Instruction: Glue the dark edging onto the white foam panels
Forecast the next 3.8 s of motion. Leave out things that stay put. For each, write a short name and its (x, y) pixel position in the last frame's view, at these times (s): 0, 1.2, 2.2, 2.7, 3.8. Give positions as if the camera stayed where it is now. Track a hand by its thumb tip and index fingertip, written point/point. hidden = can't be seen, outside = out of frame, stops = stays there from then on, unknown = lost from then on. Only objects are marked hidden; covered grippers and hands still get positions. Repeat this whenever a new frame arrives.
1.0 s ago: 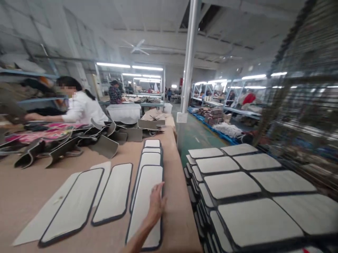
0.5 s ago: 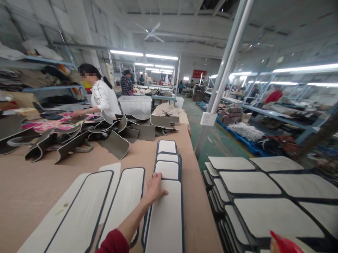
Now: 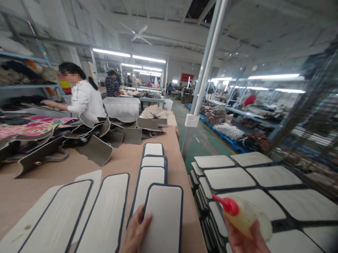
white foam panel with dark edging: (163, 223) outside (128, 230) (116, 219) (110, 229)
glue squeeze bottle with red nozzle: (247, 218) (270, 185) (241, 157) (204, 151) (199, 176)
left hand: (152, 210)/(149, 201) outside (162, 213)/(165, 214) (146, 203)/(149, 201) (142, 227)/(150, 214)
right hand: (254, 213)/(244, 206) (289, 191)/(268, 162) (251, 161)/(229, 140) (206, 151)/(212, 137) (203, 172)/(196, 150)

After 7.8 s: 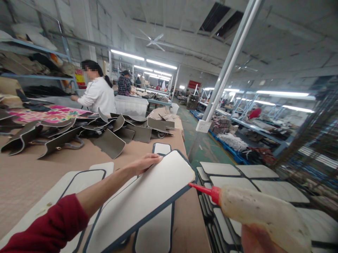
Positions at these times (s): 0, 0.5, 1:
glue squeeze bottle with red nozzle: (256, 211) (245, 200) (235, 197)
right hand: (248, 211)/(269, 202) (242, 202)/(254, 191) (236, 200)/(242, 191)

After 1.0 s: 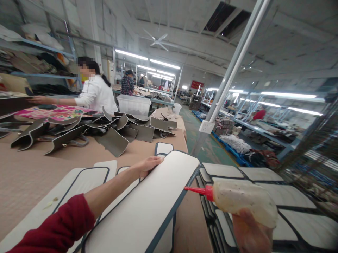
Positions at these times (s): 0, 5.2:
white foam panel with dark edging: (151, 202) (175, 161)
glue squeeze bottle with red nozzle: (241, 199) (192, 191)
left hand: (170, 160)/(163, 164) (152, 160)/(155, 155)
right hand: (242, 202)/(248, 194) (202, 196)/(195, 188)

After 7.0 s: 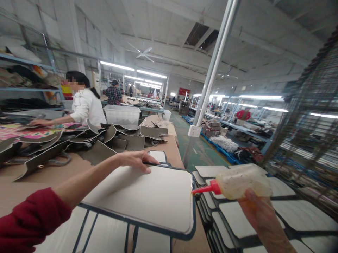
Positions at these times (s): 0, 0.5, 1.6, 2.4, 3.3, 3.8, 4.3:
white foam panel with dark edging: (144, 195) (142, 196) (147, 191) (155, 194) (158, 192) (159, 186) (161, 183)
glue squeeze bottle with red nozzle: (240, 183) (245, 194) (247, 205) (233, 204) (225, 205) (222, 209) (223, 203)
left hand: (151, 174)/(161, 170) (149, 173)/(160, 168) (150, 171)/(158, 164) (157, 171)/(161, 165) (160, 167)/(163, 163) (160, 164)/(162, 160) (162, 162)/(163, 157)
right hand: (245, 185)/(245, 170) (250, 198)/(242, 176) (243, 206)/(255, 199) (228, 204)/(243, 197) (219, 204)/(232, 201) (212, 212)/(224, 206) (219, 207)/(228, 190)

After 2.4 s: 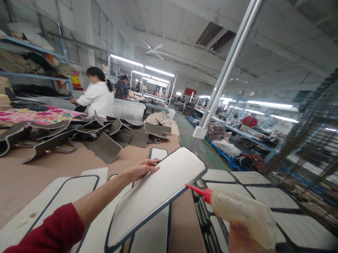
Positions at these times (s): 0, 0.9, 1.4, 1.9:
white foam panel with dark edging: (157, 191) (161, 190) (163, 184) (164, 181)
glue squeeze bottle with red nozzle: (240, 212) (232, 212) (226, 215) (228, 209)
left hand: (162, 169)/(165, 163) (165, 165)/(167, 161) (166, 162)/(167, 158) (167, 160)/(167, 156)
right hand: (235, 212)/(251, 206) (225, 210)/(239, 208) (216, 217)/(229, 212) (225, 213)/(234, 197)

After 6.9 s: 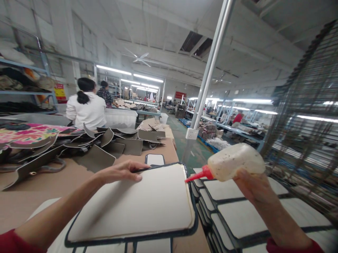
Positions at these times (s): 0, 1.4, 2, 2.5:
white foam panel with dark edging: (140, 204) (136, 201) (137, 199) (144, 198)
glue squeeze bottle with red nozzle: (234, 162) (252, 189) (246, 197) (236, 199)
right hand: (236, 166)/(231, 152) (248, 193)/(256, 175) (241, 198)/(251, 187) (230, 203)/(241, 194)

